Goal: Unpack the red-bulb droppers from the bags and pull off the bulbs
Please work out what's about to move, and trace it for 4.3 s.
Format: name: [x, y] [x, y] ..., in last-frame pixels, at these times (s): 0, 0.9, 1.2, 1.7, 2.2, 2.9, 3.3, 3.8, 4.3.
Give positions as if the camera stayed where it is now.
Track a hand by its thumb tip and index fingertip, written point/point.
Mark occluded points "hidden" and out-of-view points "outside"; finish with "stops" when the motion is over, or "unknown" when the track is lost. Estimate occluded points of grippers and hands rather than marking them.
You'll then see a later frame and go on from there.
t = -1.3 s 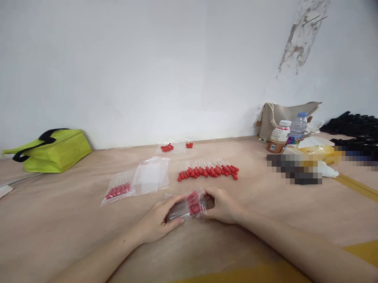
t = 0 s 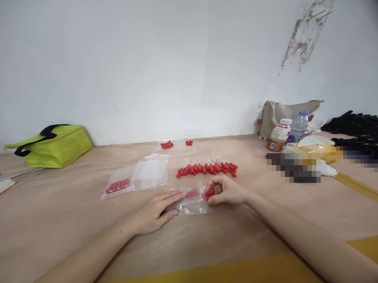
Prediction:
clear zip bag: [187, 200] [183, 204] [183, 204] [183, 204] [183, 204] [183, 200] [185, 201] [180, 202] [176, 203]
bunch of red-bulb droppers: [206, 196] [191, 180] [179, 170] [174, 168] stops
bunch of red-bulb droppers: [189, 194] [188, 195] [187, 196] [187, 196] [187, 196] [186, 194] [191, 197] [207, 184] [194, 175]
left hand: [176, 211]/[186, 195] [196, 177]/[199, 182] [183, 167]/[183, 171] [179, 163]/[178, 165] [176, 166]/[173, 166] [176, 210]/[181, 190] [176, 210]/[181, 191] [169, 212]/[180, 201] [186, 181]/[190, 185]
right hand: [209, 205]/[209, 194] [199, 196]/[192, 192] [205, 187]/[201, 180] [208, 184]/[211, 189] [209, 189]/[208, 192] [196, 199]/[189, 195] [197, 202]/[194, 196] [213, 178]/[209, 177] [207, 186]/[198, 180]

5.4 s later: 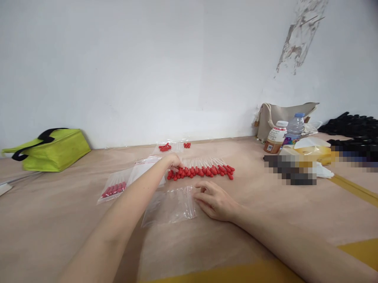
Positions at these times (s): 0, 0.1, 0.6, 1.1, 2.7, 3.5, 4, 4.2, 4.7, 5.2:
clear zip bag: [115, 186] [115, 186] [115, 186] [115, 186] [68, 233] [179, 217] [176, 209] [176, 204] [180, 203] [179, 204]
stack of empty zip bags: [145, 170] [145, 170] [145, 170] [145, 170] [145, 170] [146, 172] [133, 176] [126, 178] [123, 181] [123, 181]
bunch of red-bulb droppers: hidden hidden hidden hidden [56, 238] [186, 224] [183, 217] [185, 208] [186, 208] [188, 207]
pair of red-bulb droppers: hidden hidden hidden hidden [78, 239] [190, 210] [186, 205] [185, 198] stops
left hand: [187, 158]/[185, 159] [185, 162]/[183, 162] [182, 186]/[186, 184] [180, 196]/[177, 190] [91, 211]/[95, 198] [164, 171]/[167, 170] [147, 175]/[149, 173] [139, 176]/[141, 175] [181, 220]/[188, 192] [185, 205]/[191, 190]
right hand: [200, 200]/[194, 198] [201, 200]/[194, 199] [198, 202]/[192, 197] [194, 222]/[186, 212] [195, 215]/[190, 207] [194, 235]/[190, 208] [201, 208]/[185, 204] [202, 196]/[187, 194] [201, 193]/[204, 199] [197, 198]/[201, 203]

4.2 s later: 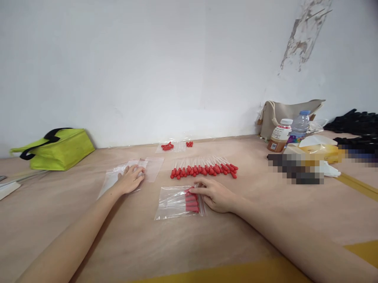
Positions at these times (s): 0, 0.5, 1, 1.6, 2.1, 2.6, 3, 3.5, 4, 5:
clear zip bag: [180, 202] [184, 201] [183, 202] [181, 210] [181, 211] [179, 211] [178, 207] [179, 203] [179, 199] [180, 199]
bunch of red-bulb droppers: [189, 207] [190, 206] [192, 205] [190, 205] [190, 206] [188, 207] [186, 205] [186, 206] [186, 201] [192, 197]
left hand: [142, 175]/[144, 173] [186, 218]/[191, 190] [189, 204]/[195, 189] [196, 190]/[199, 195] [194, 191]/[196, 195] [195, 192]/[193, 199] [188, 187]/[194, 191] [177, 214]/[184, 193] [179, 207]/[185, 189] [179, 206]/[185, 191]
right hand: [206, 195]/[190, 192] [205, 192]/[207, 198] [201, 197]/[204, 201] [206, 197]/[201, 200] [202, 194]/[202, 197] unknown

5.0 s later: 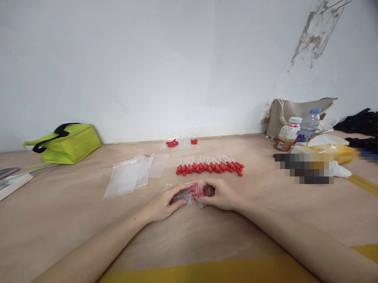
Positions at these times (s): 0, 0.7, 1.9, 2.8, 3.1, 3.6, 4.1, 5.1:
bunch of red-bulb droppers: [199, 192] [223, 166] [173, 167] stops
pair of red-bulb droppers: [191, 189] [191, 190] [191, 190] [191, 191] [192, 193] [197, 200] [208, 189] [191, 184]
left hand: [186, 201]/[192, 186] [184, 199]/[189, 186] [182, 163]/[176, 163] [181, 197]/[186, 188] [184, 208]/[192, 189] [184, 209]/[191, 191] [184, 208]/[190, 192] [197, 181]/[196, 184]
right hand: [202, 200]/[203, 196] [230, 161]/[231, 160] [209, 186]/[208, 188] [206, 192]/[203, 192] [201, 198]/[199, 194] [203, 205]/[204, 197] [215, 193]/[213, 181] [202, 205]/[192, 199]

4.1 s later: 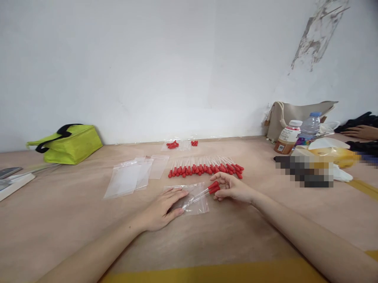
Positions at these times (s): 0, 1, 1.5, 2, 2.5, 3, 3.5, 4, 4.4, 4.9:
clear zip bag: [187, 200] [187, 202] [187, 202] [187, 202] [184, 203] [139, 172] [133, 175] stops
pair of red-bulb droppers: [207, 191] [190, 185] hidden hidden hidden hidden hidden hidden hidden hidden
red dropper bulb: hidden hidden hidden hidden hidden hidden hidden [169, 175] [173, 172] [179, 180]
clear dropper tube: hidden hidden hidden hidden hidden hidden hidden [174, 166] [177, 163] [193, 173]
left hand: [183, 210]/[190, 194] [197, 183]/[195, 186] unknown
right hand: [214, 195]/[213, 183] [201, 207]/[191, 200] [210, 194]/[203, 186] [208, 197]/[202, 191] [204, 212]/[194, 203] [206, 209]/[197, 200] [205, 209]/[197, 200] [205, 208]/[195, 196] [204, 206]/[193, 190] [205, 188]/[203, 170]

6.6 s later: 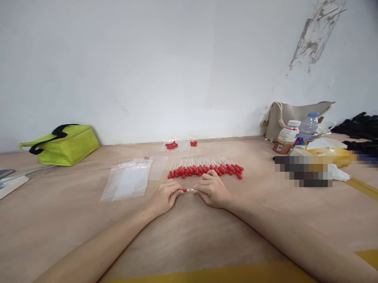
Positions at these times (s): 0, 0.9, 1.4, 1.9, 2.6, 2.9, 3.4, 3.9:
red dropper bulb: [184, 190] [162, 182] [164, 180] [164, 180] [164, 180] [164, 180] [164, 180] hidden
clear dropper tube: [192, 190] [197, 182] [197, 187] [200, 191] stops
red dropper bulb: hidden [171, 175] [171, 175] [176, 170] [182, 188] [189, 189] [188, 199] [168, 178]
clear dropper tube: hidden [174, 166] [174, 166] [180, 162] [195, 185] [201, 189] [197, 198] [202, 183]
left hand: [182, 189]/[183, 195] [164, 183]/[165, 184] [172, 177]/[171, 176] [183, 169]/[177, 172] [178, 190]/[177, 189] [187, 194]/[189, 187] [188, 199]/[187, 202] [165, 180]/[168, 179]
right hand: [195, 190]/[195, 191] [199, 182]/[201, 187] [191, 195]/[197, 193] [192, 194]/[199, 193] [201, 190]/[198, 173] [203, 191]/[200, 190] [203, 198]/[203, 200] [211, 186]/[206, 185]

